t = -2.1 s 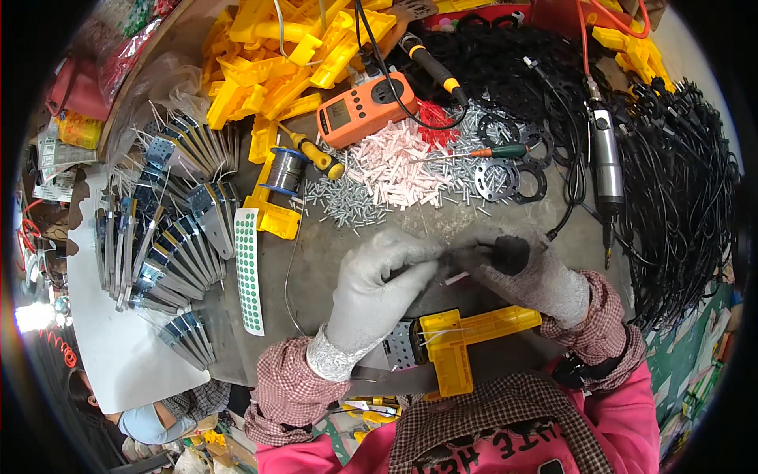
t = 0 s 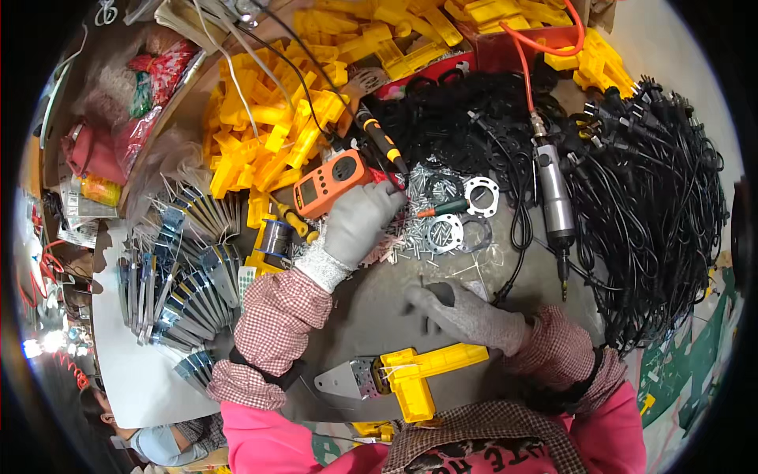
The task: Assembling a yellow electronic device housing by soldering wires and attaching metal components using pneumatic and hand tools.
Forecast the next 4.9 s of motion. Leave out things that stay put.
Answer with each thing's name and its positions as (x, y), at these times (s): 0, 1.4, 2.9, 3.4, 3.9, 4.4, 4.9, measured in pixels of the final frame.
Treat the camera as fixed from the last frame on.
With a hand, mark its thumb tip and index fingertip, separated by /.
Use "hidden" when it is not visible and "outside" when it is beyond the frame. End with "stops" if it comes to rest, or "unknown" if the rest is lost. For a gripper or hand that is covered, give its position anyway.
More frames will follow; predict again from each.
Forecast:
black power cord: (512, 280) (510, 280) (508, 295) (492, 299) (488, 300) (484, 301) (483, 306)
small red indicator light with leads: hidden (420, 309) (410, 335) (408, 334) (403, 334) (403, 336) hidden
left hand: (384, 208)/(397, 198) (414, 322)/(414, 317) (401, 344)/(397, 340) (397, 344)/(390, 320) (396, 345)/(395, 323) (395, 344)/(391, 331) (384, 353)/(387, 346)
right hand: (412, 305)/(410, 305) (427, 308)/(425, 304) (422, 322)/(429, 325) (415, 335)/(411, 320) (415, 319)/(414, 317) (409, 334)/(408, 326) (412, 339)/(404, 331)

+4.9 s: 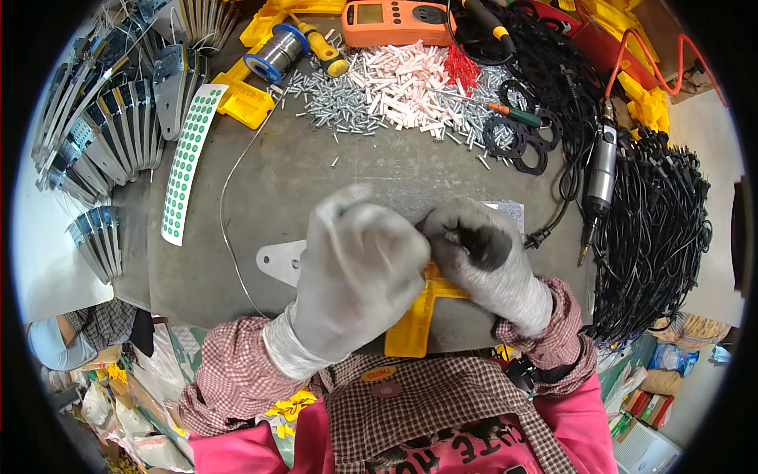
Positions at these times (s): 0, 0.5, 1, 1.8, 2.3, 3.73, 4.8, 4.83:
small red indicator light with leads: hidden hidden hidden hidden (371, 225) (402, 224) (423, 248) (422, 248)
left hand: (391, 254)/(406, 244) (407, 260)/(421, 221) (423, 259)/(455, 223) (404, 239)/(422, 190) (356, 231)/(374, 189) (403, 276)/(422, 253) (404, 252)/(411, 228) (404, 252)/(411, 230)
right hand: (432, 245)/(422, 231) (435, 252)/(430, 240) (444, 268)/(446, 246) (442, 258)/(438, 233) (431, 236)/(428, 230) (445, 278)/(435, 256) (436, 263)/(436, 245) (437, 262)/(437, 245)

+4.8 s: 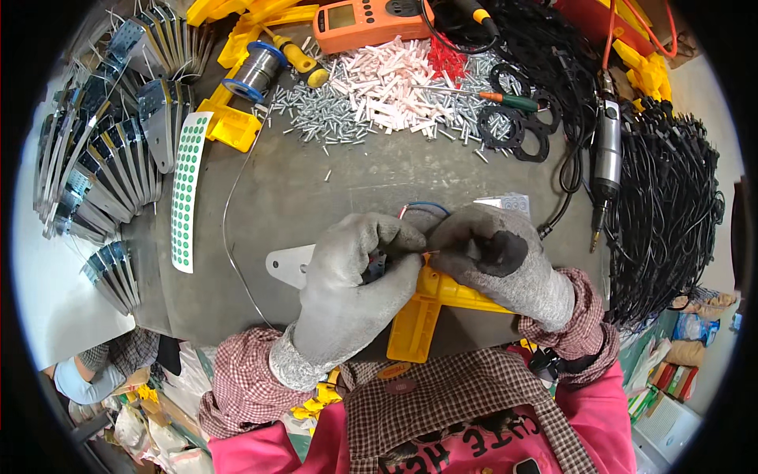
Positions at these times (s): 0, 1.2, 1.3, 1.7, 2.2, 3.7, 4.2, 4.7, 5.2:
black power cord: (552, 222) (548, 218) (548, 221) (544, 228) (554, 224) (523, 251) stops
small red indicator light with leads: (424, 255) hidden hidden hidden hidden (394, 257) (394, 257) (394, 257) hidden
black and yellow soldering iron: hidden hidden hidden hidden hidden (508, 111) (505, 109) (527, 102) (510, 145)
strand of solder wire: (224, 225) (224, 225) (224, 225) (224, 225) (224, 225) (240, 198) (241, 208) (237, 207) (241, 224)
left hand: (407, 261)/(410, 238) (403, 264)/(437, 255) (409, 268)/(436, 239) (406, 273)/(435, 242) (405, 255)/(421, 220) (357, 217)/(383, 210) (368, 210)/(381, 197) (342, 233)/(371, 225) (379, 292)/(408, 281)
right hand: (442, 266)/(440, 248) (438, 262)/(428, 232) (445, 264)/(435, 231) (442, 282)/(426, 243) (447, 272)/(438, 246) (530, 66)/(503, 87) (526, 64)/(497, 83) (552, 61)/(522, 71) (527, 83)/(497, 103)

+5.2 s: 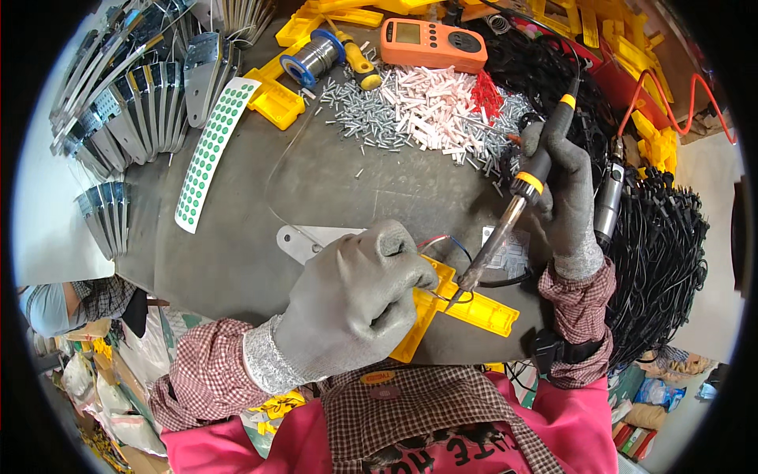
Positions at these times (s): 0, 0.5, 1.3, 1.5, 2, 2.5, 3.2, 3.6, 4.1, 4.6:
yellow housing half with metal heating plate: (431, 299) (431, 299) (431, 299) (431, 299) (431, 299) (427, 287) (400, 261) (409, 247) (420, 253) (405, 307)
black power cord: (516, 281) (516, 281) (530, 286) (534, 277) (585, 263) (579, 271) (560, 254) stops
black and yellow soldering iron: (527, 185) (522, 187) (528, 47) (505, 45) stops
strand of solder wire: (267, 196) (271, 197) (230, 188) stops
green and orange screwdriver: (532, 147) (532, 147) (532, 147) (532, 147) (532, 147) (532, 147) (516, 142) (548, 227) (502, 253) hidden
left hand: (391, 288)/(420, 283) (395, 289)/(422, 283) (484, 290)/(492, 260) (502, 264)/(508, 248) (424, 275)/(439, 258) (405, 315)/(420, 304) (383, 294)/(397, 278) (404, 298)/(412, 267) (424, 305)/(426, 267) (581, 216)/(575, 124)
right hand: (553, 135)/(524, 146) (545, 132)/(521, 151) (518, 57)/(522, 33) (534, 93)/(522, 37) (492, 282)/(480, 278) (469, 252)/(472, 244) (534, 161)/(531, 141) (539, 239)/(532, 218) (459, 259)/(463, 248) (413, 236)/(420, 211)

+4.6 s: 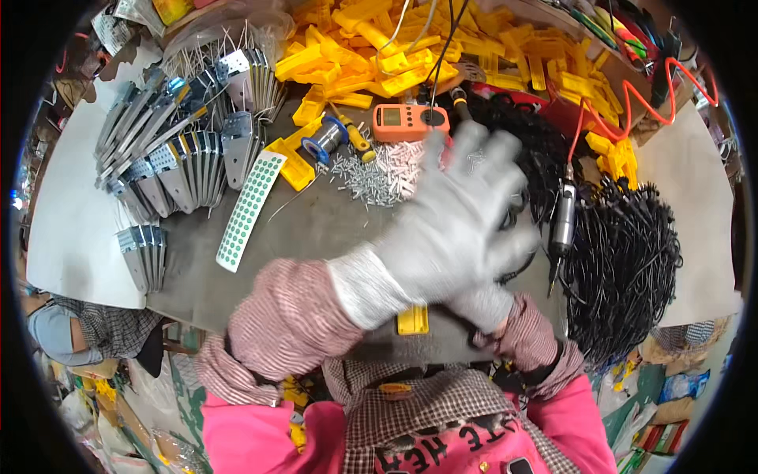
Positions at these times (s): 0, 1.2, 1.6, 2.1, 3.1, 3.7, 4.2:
yellow housing half with metal heating plate: (412, 318) (415, 284) (414, 281) (411, 281) (391, 307) (406, 311) (395, 311)
black power cord: (516, 273) (478, 274) (514, 253) (511, 251) (516, 243) stops
left hand: (521, 228)/(511, 170) (412, 311)/(416, 302) (420, 323)/(422, 308) (428, 339)/(426, 303) (402, 352)/(399, 321) (404, 345)/(410, 326) (399, 344)/(405, 324)
right hand: (415, 265)/(420, 246) (493, 283)/(483, 264) (441, 294)/(424, 273) (440, 293)/(424, 271) (636, 160)/(641, 162) (644, 163)/(647, 163) (647, 171)/(652, 173)

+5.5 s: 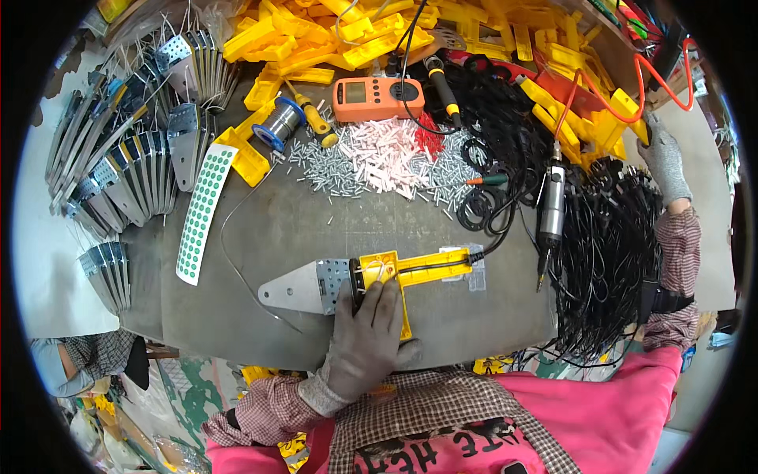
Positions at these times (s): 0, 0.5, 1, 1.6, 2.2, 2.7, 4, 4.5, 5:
yellow housing half with metal heating plate: (380, 276) (379, 274) (384, 275) (359, 270) (362, 283) stops
yellow T-shaped housing cover: (623, 118) (655, 271) (495, 293) (395, 278) (393, 286) stops
left hand: (414, 347)/(393, 294) (414, 343)/(394, 294) (415, 344)/(399, 294) (404, 350)/(409, 285) (328, 182)/(319, 159) (326, 173)/(331, 155) (339, 190)/(307, 145) (326, 188)/(320, 173) (392, 215)/(387, 206)
right hand: (642, 141)/(641, 111) (639, 239)/(631, 217) (457, 263)/(459, 246) (431, 237)/(432, 224) (336, 167)/(329, 164) (358, 163)/(356, 149) (372, 214)/(368, 192) (333, 167)/(326, 164) (474, 262)/(472, 248)

